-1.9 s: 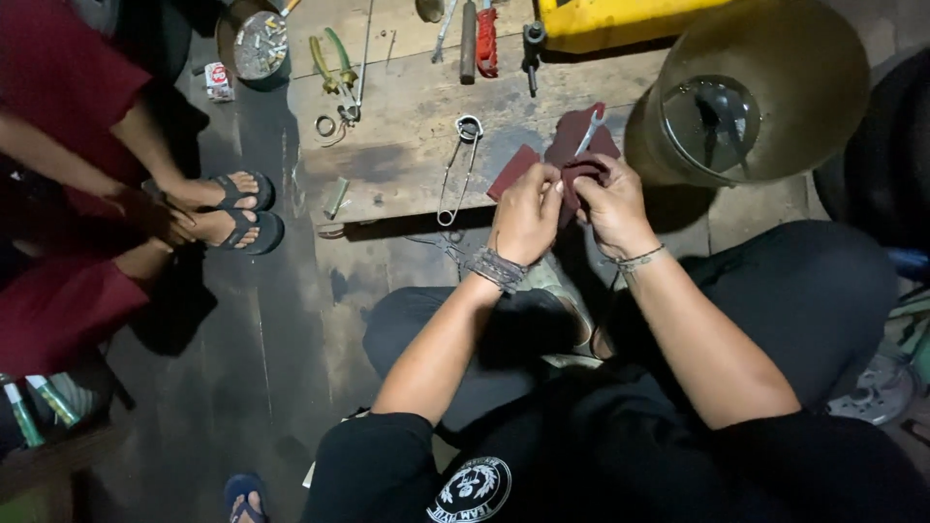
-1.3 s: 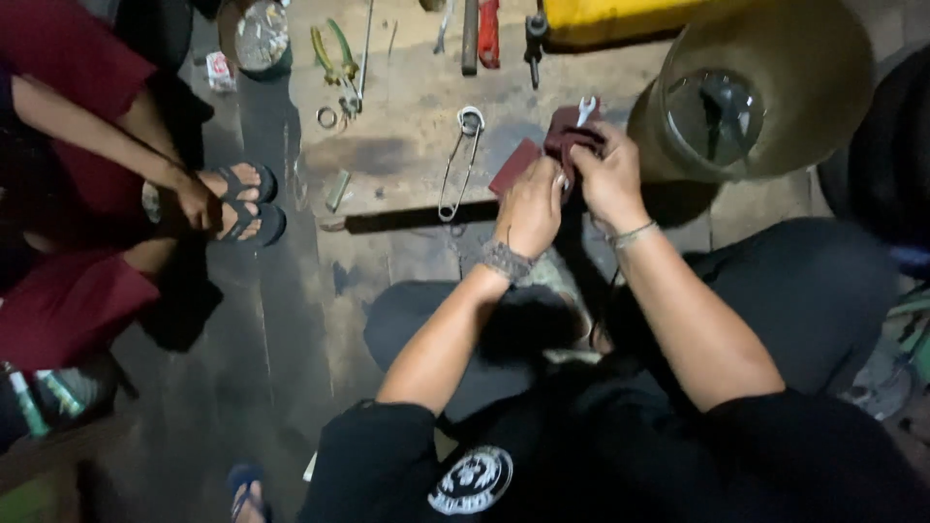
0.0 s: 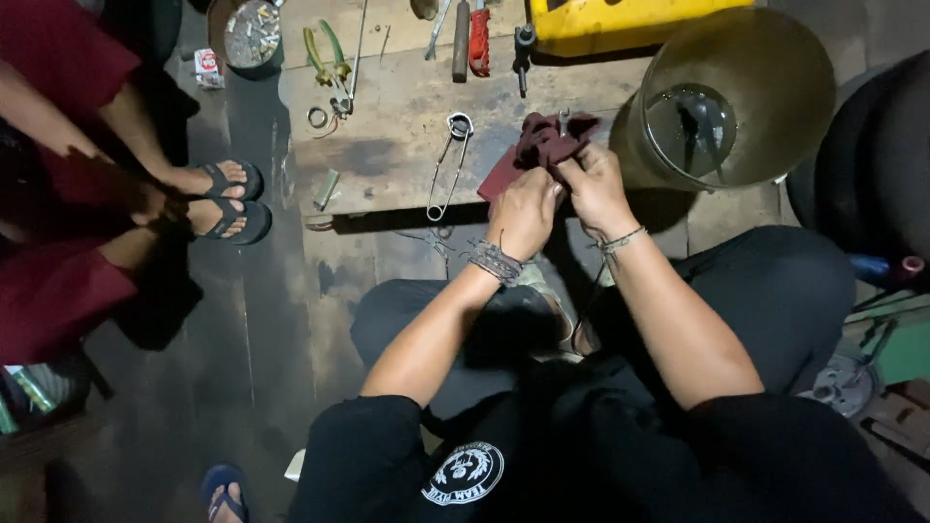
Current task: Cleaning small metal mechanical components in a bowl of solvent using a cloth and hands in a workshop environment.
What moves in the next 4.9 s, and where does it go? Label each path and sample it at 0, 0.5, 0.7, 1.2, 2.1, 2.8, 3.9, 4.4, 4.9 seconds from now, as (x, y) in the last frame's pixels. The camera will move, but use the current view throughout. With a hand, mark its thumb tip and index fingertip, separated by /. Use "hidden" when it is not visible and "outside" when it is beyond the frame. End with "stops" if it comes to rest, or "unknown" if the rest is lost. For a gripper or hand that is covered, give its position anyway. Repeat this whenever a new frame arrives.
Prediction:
small silver wrench: (562, 131) (564, 184) (564, 186) (546, 145) (565, 197) (551, 145) (553, 166) (537, 148) (544, 140)
maroon cloth rag: (552, 142) (554, 136) (557, 139) (551, 175) (542, 166) (551, 162) (536, 163) (555, 171) (543, 175)
left hand: (554, 187)/(548, 195) (560, 198)/(553, 205) (559, 201)/(551, 207) (527, 172)/(526, 179) (547, 203)/(552, 196) (513, 157)/(513, 148) (556, 186)/(549, 193) (536, 178)/(529, 183) (540, 179)/(532, 186)
right hand: (556, 151)/(551, 157) (574, 135)/(565, 147) (590, 122)/(581, 141) (566, 152)/(555, 150) (577, 141)/(577, 156) (531, 163)/(526, 164) (573, 127)/(565, 140) (581, 124)/(575, 132) (551, 151)/(547, 164)

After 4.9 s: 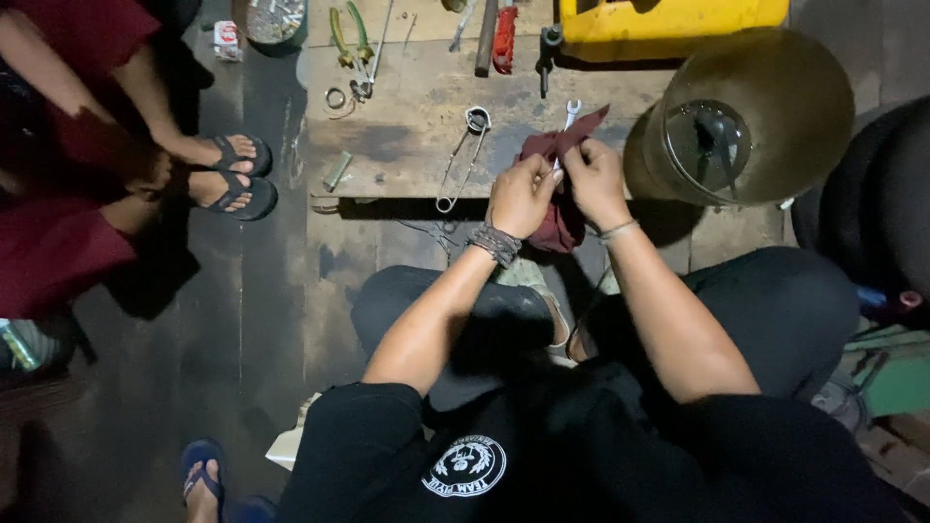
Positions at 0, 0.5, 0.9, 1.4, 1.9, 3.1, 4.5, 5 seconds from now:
small silver wrench: (565, 135) (553, 138) (556, 139) (531, 153) (492, 134) (431, 57) outside outside
maroon cloth rag: (559, 171) (555, 176) (555, 170) (550, 190) (544, 184) (552, 165) (559, 166) (581, 190)
left hand: (558, 174)/(549, 181) (560, 184)/(548, 190) (559, 182)/(547, 192) (530, 154)/(532, 162) (466, 125)/(463, 126) (438, 85)/(446, 93) (443, 29)/(441, 29) (679, 77)/(691, 66)
right hand: (570, 148)/(565, 161) (560, 166)/(560, 169) (565, 161)/(560, 165) (548, 168)/(548, 186) (557, 139)/(552, 147) (581, 129)/(571, 140) (593, 151)/(585, 167) (583, 174)/(569, 173)

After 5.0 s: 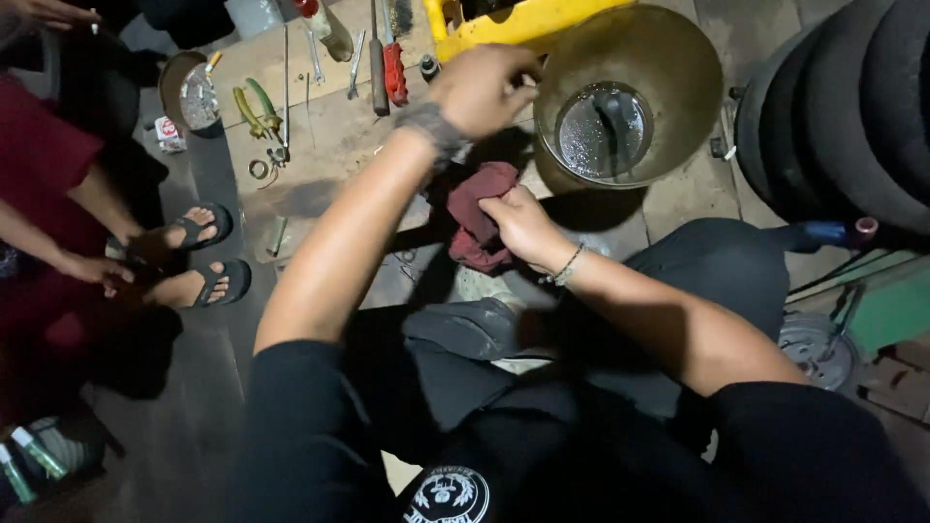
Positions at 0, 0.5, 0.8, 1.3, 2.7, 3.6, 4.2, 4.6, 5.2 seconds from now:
maroon cloth rag: (481, 215) hidden hidden hidden hidden (465, 195) stops
olive plastic bucket: (625, 99) (625, 99) (625, 99) (625, 99) (625, 99) (625, 99) (591, 111) (595, 93) (584, 94)
black cleaning brush: (613, 134) (613, 134) (613, 134) (613, 134) (613, 134) (613, 134) (613, 134) (613, 134) (580, 98)
small metal component: hidden hidden hidden hidden hidden hidden (468, 149) (519, 158) (515, 150)
left hand: (535, 90)/(546, 75) (599, 84)/(589, 94) (593, 89)/(592, 101) (616, 88)/(589, 105) (607, 92)/(586, 107) (456, 118)/(460, 123) (470, 145)/(465, 147) (518, 165)/(511, 163) (511, 156)/(507, 154)
right hand: (479, 199)/(466, 202) (496, 220)/(494, 221) (500, 230)/(498, 234) (503, 230)/(513, 240) (500, 227)/(501, 242) (602, 109)/(605, 116) (662, 102)/(665, 78) (655, 100)/(667, 79) (583, 123)/(610, 113)

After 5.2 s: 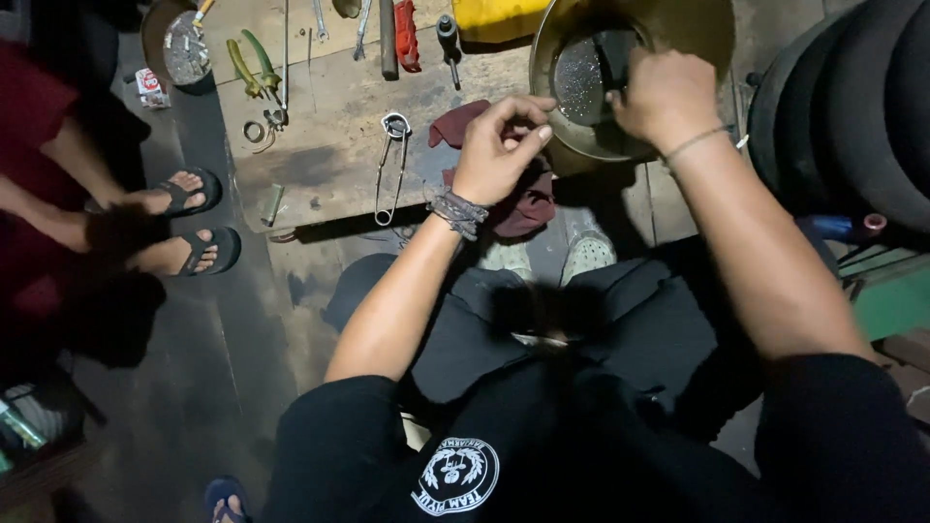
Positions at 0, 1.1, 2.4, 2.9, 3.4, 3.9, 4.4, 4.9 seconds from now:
black cleaning brush: (612, 70) (623, 105) (666, 67) (643, 81) (609, 96) (679, 68) (661, 80) (660, 87)
small metal component: (551, 121) (535, 117) (593, 78) (586, 81) (573, 83) (568, 89) (575, 88) (580, 93)
left hand: (545, 127)/(542, 124) (533, 120)/(527, 119) (590, 91)/(579, 64) (589, 95)/(577, 70) (571, 80)/(567, 69) (581, 92)/(574, 72) (584, 99)/(574, 66) (581, 105)/(582, 72)
right hand: (615, 96)/(644, 87) (657, 80)/(657, 92) (727, 89)/(715, 68) (710, 94)/(698, 74) (632, 81)/(631, 83) (733, 90)/(727, 64) (720, 96)/(706, 77) (713, 111)/(709, 82)

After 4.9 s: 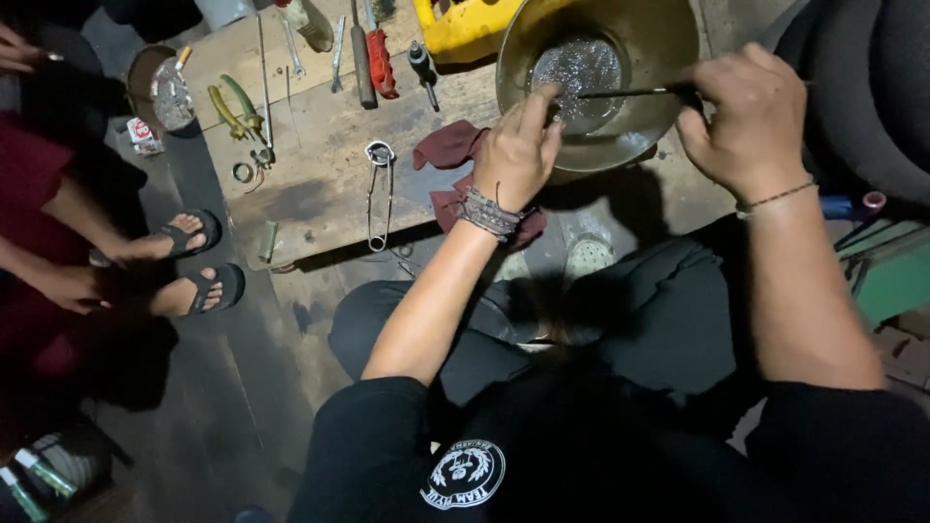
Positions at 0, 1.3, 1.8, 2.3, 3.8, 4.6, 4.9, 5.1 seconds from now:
black cleaning brush: (636, 92) (638, 84) (643, 77) (624, 88) (625, 91) (626, 108) (632, 106) (635, 98)
left hand: (557, 121)/(555, 89) (566, 109)/(560, 102) (561, 112)/(554, 102) (556, 112)/(557, 95) (541, 111)/(526, 72) (560, 123)/(556, 81) stops
right hand: (691, 115)/(683, 87) (689, 86)/(682, 76) (696, 93)/(680, 75) (679, 90)/(664, 78) (674, 101)/(678, 90) (694, 115)/(671, 95) (694, 107)/(678, 96) (700, 101)/(683, 87)

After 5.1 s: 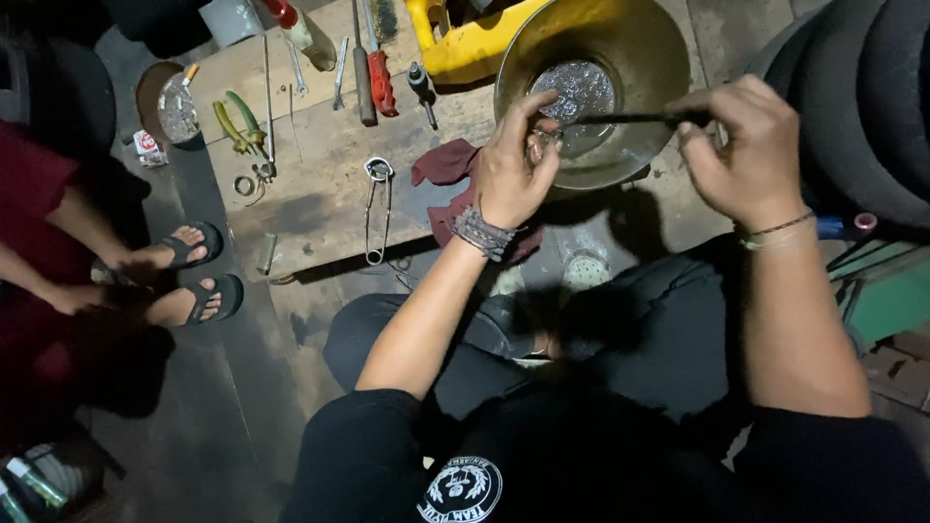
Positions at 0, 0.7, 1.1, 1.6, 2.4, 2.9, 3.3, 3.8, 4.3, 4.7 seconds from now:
black cleaning brush: (626, 118) (622, 126) (618, 118) (587, 134) (612, 119) (619, 118) (598, 118) (604, 113) (618, 119) (622, 118)
small metal component: (548, 134) (546, 136) (546, 132) (509, 119) (529, 126) (536, 127) (517, 124) (522, 123) (544, 130) (550, 137)
left hand: (554, 138)/(551, 97) (553, 142)/(551, 106) (550, 139)/(547, 105) (520, 113)/(520, 105) (529, 130)/(526, 103) (539, 133)/(526, 120) (521, 125)/(523, 108) (530, 125)/(529, 109) (558, 132)/(548, 124) (558, 141)/(548, 131)
right hand: (690, 121)/(673, 107) (674, 127)/(659, 114) (671, 124)/(651, 112) (620, 120)/(615, 113) (665, 131)/(652, 113) (663, 132)/(658, 124) (643, 131)/(650, 119) (635, 115)/(636, 110) (668, 125)/(665, 111) (667, 124)/(663, 114)

